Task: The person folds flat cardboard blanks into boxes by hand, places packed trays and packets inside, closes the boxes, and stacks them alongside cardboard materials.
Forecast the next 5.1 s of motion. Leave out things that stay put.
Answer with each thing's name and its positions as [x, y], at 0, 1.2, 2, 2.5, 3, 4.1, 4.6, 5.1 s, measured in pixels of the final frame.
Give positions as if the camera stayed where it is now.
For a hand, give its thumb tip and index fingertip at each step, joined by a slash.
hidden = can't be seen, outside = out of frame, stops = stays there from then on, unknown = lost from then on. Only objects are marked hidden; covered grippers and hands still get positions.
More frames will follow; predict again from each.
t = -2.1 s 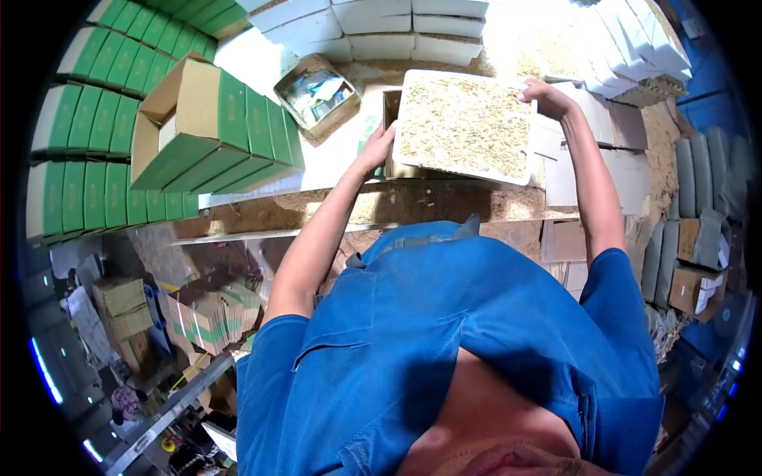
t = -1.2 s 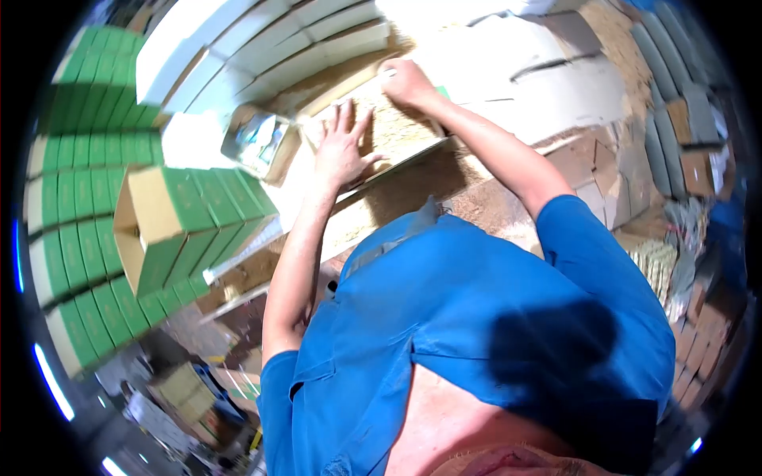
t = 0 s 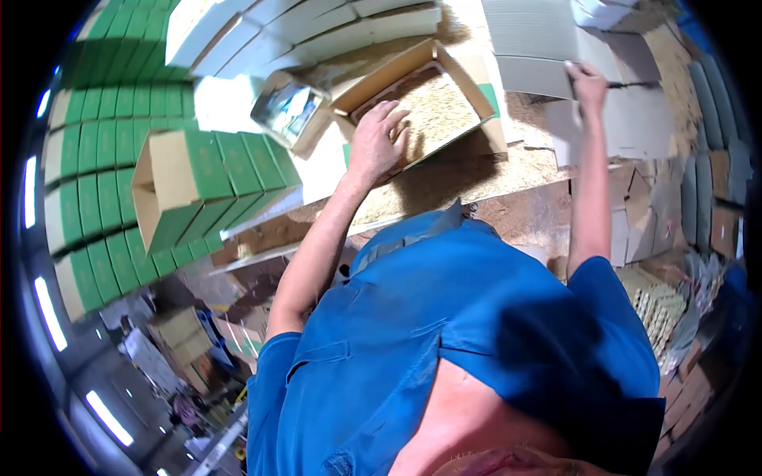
green and brown cardboard box: [414, 109] [403, 122] [408, 111] [391, 120] [239, 78] [138, 213] [148, 211] [158, 195]
grey cardboard liner sheet: [530, 42] [397, 128] [403, 120] [378, 133] hidden hidden hidden hidden
left hand: [406, 130]/[405, 114] [389, 164]/[362, 132] [390, 150]/[356, 120] [373, 160]/[344, 130] [146, 266]/[138, 263] [153, 248]/[157, 230] [141, 239]/[145, 225] [142, 218]/[150, 217]
right hand: [566, 63]/[569, 61] [443, 140]/[450, 127] [449, 112]/[450, 96] [435, 102]/[439, 81] [300, 48]/[288, 53] [140, 188]/[163, 157] [148, 200]/[155, 162] [166, 187]/[177, 145]

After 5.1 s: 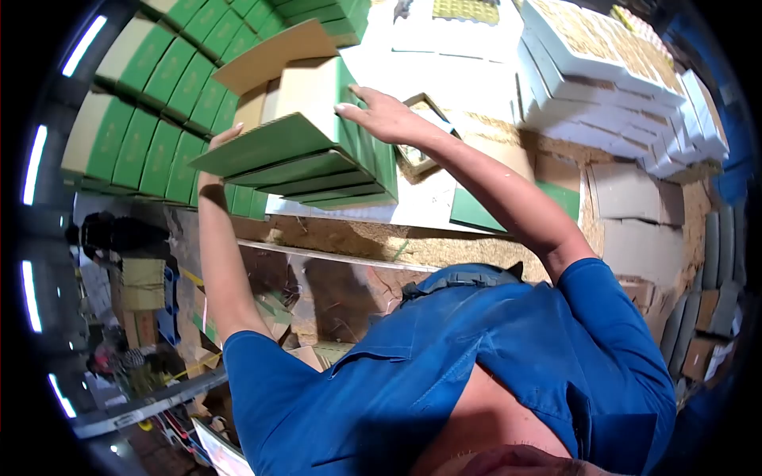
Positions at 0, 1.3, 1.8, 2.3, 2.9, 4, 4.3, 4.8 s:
green and brown cardboard box: [298, 113] [283, 106] stops
green and brown cardboard box: [514, 178] [545, 188] [545, 196] [552, 201] [564, 193] [554, 190] [556, 197] [576, 197]
left hand: [233, 126]/[241, 132] [471, 216]/[463, 203] [482, 190]/[480, 177] [492, 188]/[488, 187] [510, 156]/[510, 141] [518, 202]/[494, 148] [517, 202]/[508, 157] [513, 168]/[507, 149]
right hand: [339, 110]/[361, 85] [608, 216]/[608, 217] [624, 197]/[615, 189] [616, 192]/[611, 189] [616, 199]/[613, 174] [584, 153]/[584, 139] [565, 212]/[564, 199] [575, 216]/[594, 198]

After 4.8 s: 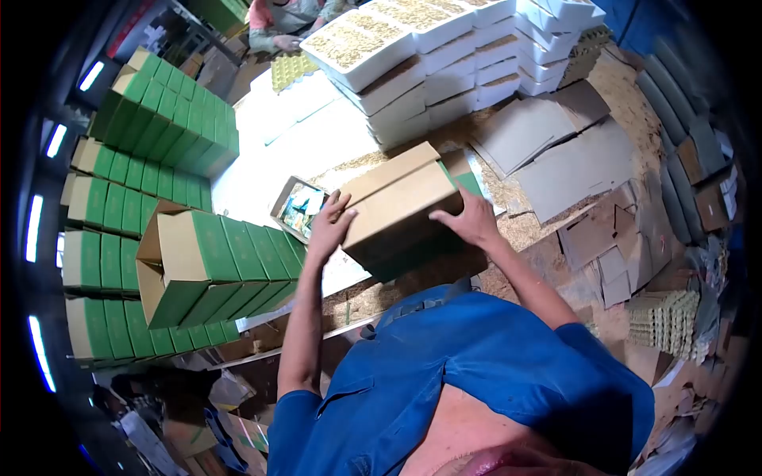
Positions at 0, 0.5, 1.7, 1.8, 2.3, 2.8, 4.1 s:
green and brown cardboard box: [399, 208] [402, 224] [420, 214] [421, 213] [419, 215] [419, 213] [406, 211]
white foam tray filled with husks: [355, 48] [355, 48] [336, 51] [339, 51] [361, 63] [373, 75] [407, 208]
left hand: [354, 211]/[348, 196] [349, 229]/[359, 230] [383, 226]/[372, 217] [384, 228]/[372, 218] [382, 227]/[372, 218] [380, 226]/[372, 216] [369, 239]/[371, 235]
right hand: [433, 214]/[453, 178] [442, 245]/[436, 209] [375, 58]/[365, 56] [379, 61]/[369, 57] [401, 67]/[422, 48] [413, 82]/[410, 80] [440, 188]/[438, 177]

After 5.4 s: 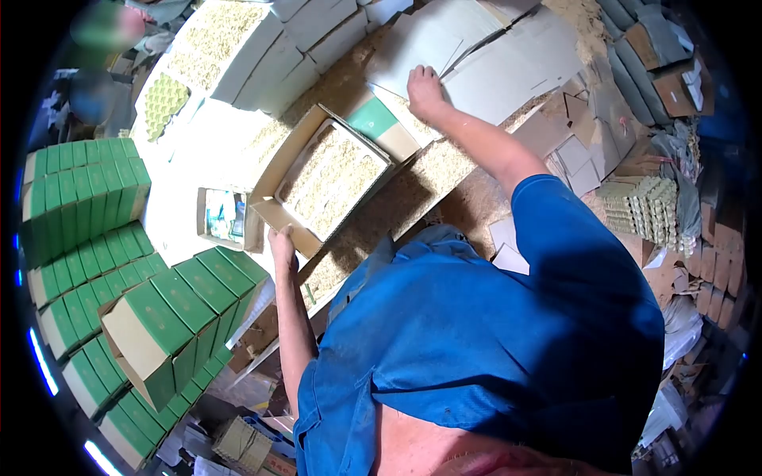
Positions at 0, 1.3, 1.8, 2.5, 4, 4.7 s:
green and brown cardboard box: [324, 178] [320, 178] [320, 178] [320, 178] [116, 223] [130, 361]
grey cardboard liner sheet: [429, 45] [295, 199] [288, 213] [315, 196] hidden hidden
small packet: hidden hidden [226, 215] [248, 214] hidden hidden
left hand: [288, 225]/[289, 223] [251, 235]/[237, 229] [226, 214]/[228, 215] [284, 229]/[262, 211] [165, 416]/[160, 411] [171, 398]/[170, 382]
right hand: [418, 96]/[418, 78] [366, 149]/[374, 146] [337, 187]/[333, 169] [387, 138]/[381, 134] [128, 197]/[127, 182] [126, 360]/[145, 328]

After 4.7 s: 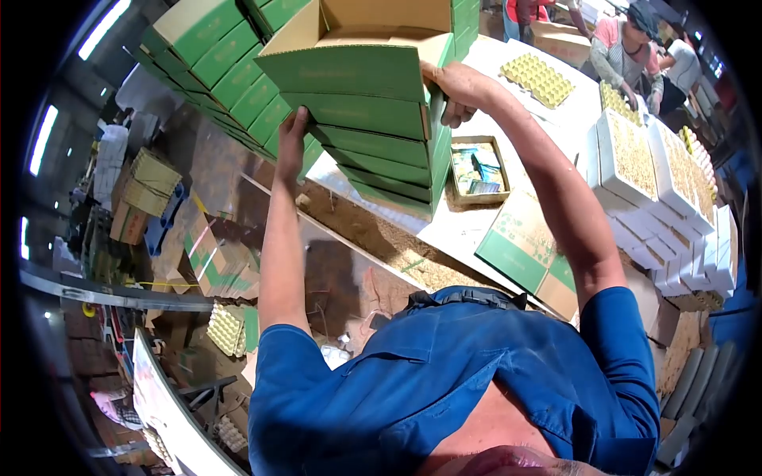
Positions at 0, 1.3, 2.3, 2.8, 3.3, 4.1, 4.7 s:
green and brown cardboard box: [530, 248] [552, 264] [578, 273] [566, 272] [560, 279] [576, 266] [567, 267]
left hand: [302, 108]/[316, 109] [485, 251]/[481, 239] [512, 259]/[517, 244] [508, 229]/[507, 219] [515, 252]/[510, 249] [546, 229]/[545, 209] [533, 288]/[541, 256]
right hand: [414, 60]/[440, 98] [570, 313]/[578, 308] [629, 307]/[622, 299] [621, 283]/[610, 284] [618, 288]/[612, 285] [613, 275]/[607, 265] [579, 253]/[585, 251]

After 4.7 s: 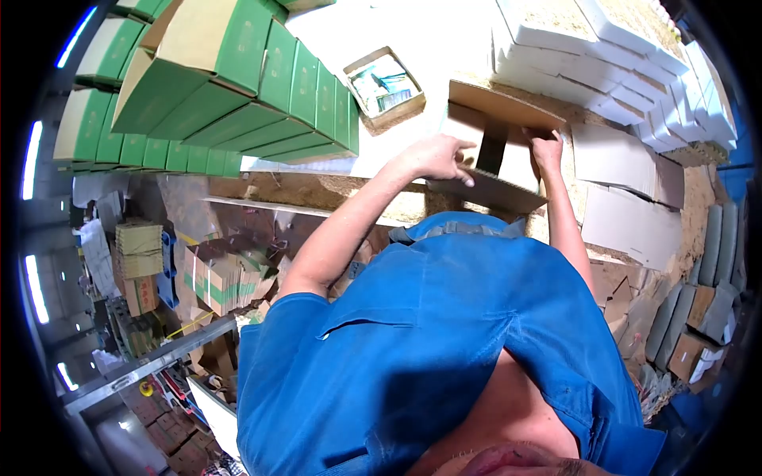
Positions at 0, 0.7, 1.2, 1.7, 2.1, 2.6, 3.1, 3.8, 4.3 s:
green and brown cardboard box: [498, 149] [499, 160] [502, 143] [490, 172] [494, 162] [495, 160] [497, 160] [489, 153] [494, 187]
white foam tray filled with husks: hidden hidden [623, 9] [619, 8] [616, 8] [613, 8] [618, 25] [566, 164] [508, 145]
left hand: [469, 185]/[470, 146] [472, 157]/[451, 115] [466, 132]/[460, 109] [427, 135]/[435, 144] [443, 125]/[444, 142] [458, 153]/[454, 141] [458, 149]/[454, 136] [460, 148]/[454, 132] [452, 139]/[454, 140]
right hand: [525, 127]/[532, 122] [537, 177]/[529, 167] [525, 191]/[548, 172] [530, 216]/[544, 186] [519, 120]/[534, 136] [637, 22]/[639, 38] [645, 49]/[643, 55] [609, 205]/[599, 191] [558, 151]/[551, 152]

